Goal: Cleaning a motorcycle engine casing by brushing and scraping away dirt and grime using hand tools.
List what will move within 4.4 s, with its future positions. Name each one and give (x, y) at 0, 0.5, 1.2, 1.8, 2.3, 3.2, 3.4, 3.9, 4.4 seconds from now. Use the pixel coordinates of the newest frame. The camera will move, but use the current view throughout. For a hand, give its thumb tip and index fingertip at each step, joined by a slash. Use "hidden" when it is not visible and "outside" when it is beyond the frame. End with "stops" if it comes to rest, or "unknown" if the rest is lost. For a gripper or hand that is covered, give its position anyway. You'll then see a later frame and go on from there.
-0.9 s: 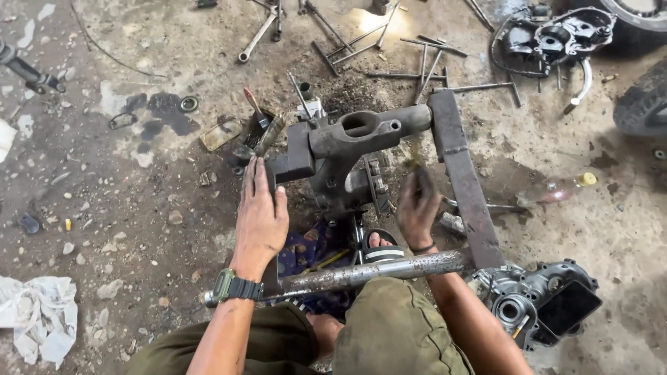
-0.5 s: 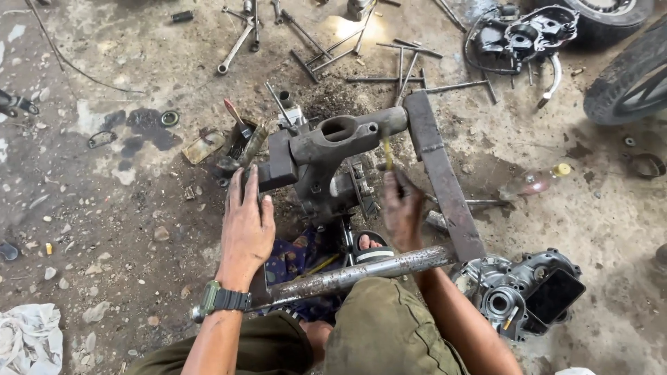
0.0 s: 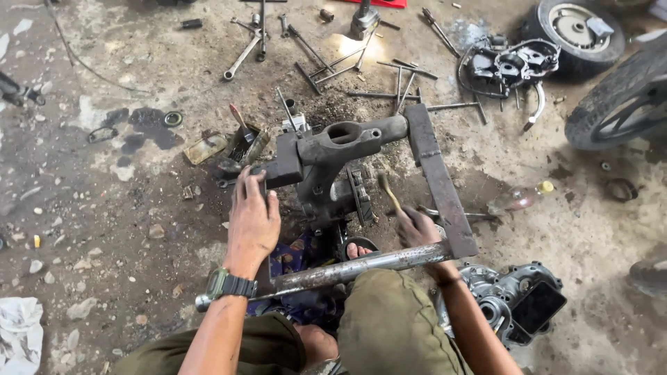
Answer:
small yellow-handled wire brush: (391, 195) (432, 149) (361, 134) (321, 153) (342, 158) (349, 180) (342, 180) (370, 142) (407, 90)
dirty engine casing with steel mounting frame: (328, 167) (331, 177) (320, 180) (310, 184) stops
left hand: (273, 196)/(265, 179) (280, 212)/(262, 179) (275, 213)/(261, 179) (273, 215)/(260, 180) (269, 216)/(257, 180) (268, 213)/(254, 177) (267, 213)/(255, 177) (272, 212)/(260, 178) (276, 208)/(256, 178)
right hand: (403, 207)/(408, 212) (444, 185)/(437, 151) (375, 173)/(372, 161) (344, 174)/(353, 173) (362, 185)/(367, 181) (369, 189)/(370, 190) (367, 187)/(369, 191) (341, 156)/(337, 164) (421, 110)/(419, 94)

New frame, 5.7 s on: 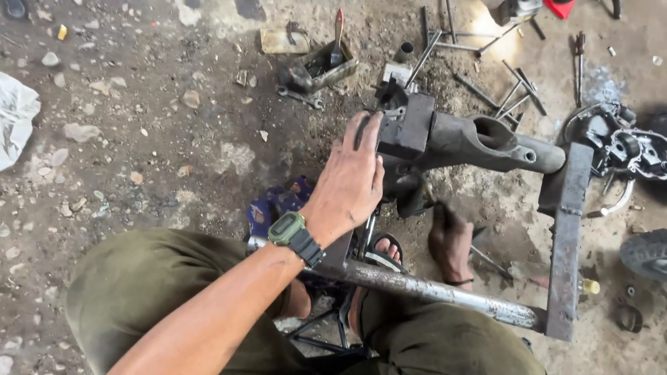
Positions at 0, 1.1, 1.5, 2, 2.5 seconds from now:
small yellow-handled wire brush: (427, 205) (421, 179) (416, 176) stops
left hand: (376, 165)/(381, 115) (374, 166)/(380, 115) (371, 168)/(378, 114) (371, 169)/(377, 116) (386, 153)/(394, 102)
right hand: (429, 209)/(423, 210) (399, 176)/(410, 178) (403, 174)/(412, 175) stops

